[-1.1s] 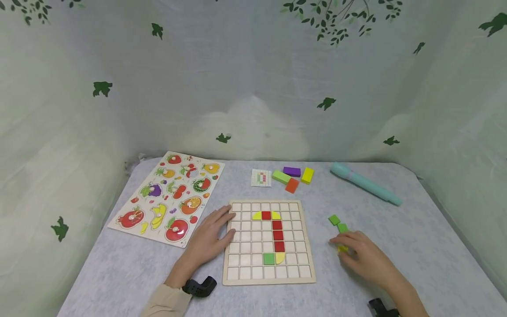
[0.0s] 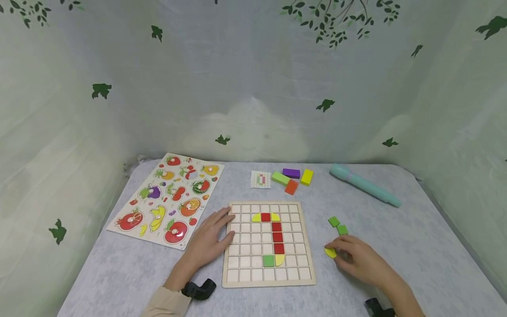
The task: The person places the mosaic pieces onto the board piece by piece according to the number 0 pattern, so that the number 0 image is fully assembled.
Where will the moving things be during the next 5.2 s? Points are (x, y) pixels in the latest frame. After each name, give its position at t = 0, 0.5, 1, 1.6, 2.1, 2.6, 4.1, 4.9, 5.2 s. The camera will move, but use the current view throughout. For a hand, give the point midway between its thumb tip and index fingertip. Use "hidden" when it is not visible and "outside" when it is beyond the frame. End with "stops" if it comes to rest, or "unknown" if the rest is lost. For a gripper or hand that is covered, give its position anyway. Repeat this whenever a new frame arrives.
yellow quarter-circle mosaic piece: (330, 253) (305, 248) (267, 256) (258, 261) stops
green square mosaic piece: (334, 222) (334, 222) (334, 222) (334, 222) (334, 222) (334, 222) (310, 223) (268, 239) (260, 246)
right hand: (322, 254) (295, 250) (258, 258) (246, 262) (253, 261) (292, 242) (299, 223) (257, 241) (248, 247)

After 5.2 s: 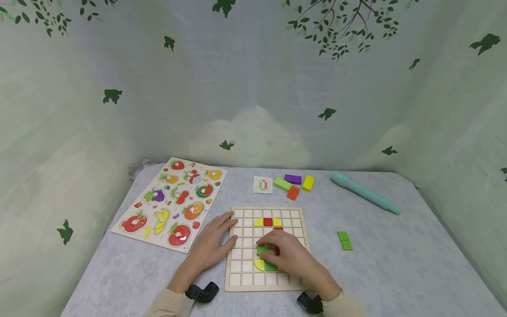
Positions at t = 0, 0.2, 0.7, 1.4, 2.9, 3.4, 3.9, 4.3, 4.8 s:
green square mosaic piece: (347, 245) (347, 245) (347, 245) (347, 245) (349, 241) (334, 235) (296, 231) (272, 237) (258, 243)
right hand: (251, 251) (248, 252) (251, 253) (287, 242) (338, 239) (325, 236) (286, 232) (262, 239) (250, 244)

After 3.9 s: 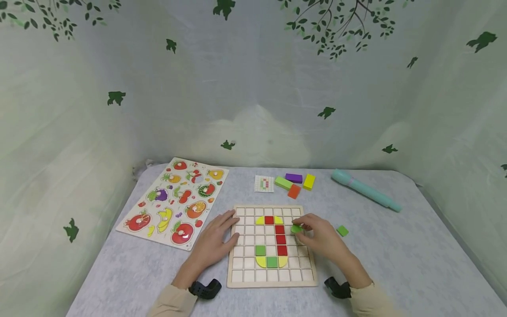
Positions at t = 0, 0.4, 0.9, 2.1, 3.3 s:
green square mosaic piece: (297, 229) (273, 235) (260, 241) stops
green square mosaic piece: (342, 231) (342, 231) (342, 231) (342, 231) (305, 223)
right hand: (287, 230) (264, 236) (251, 241) (323, 227) (295, 224)

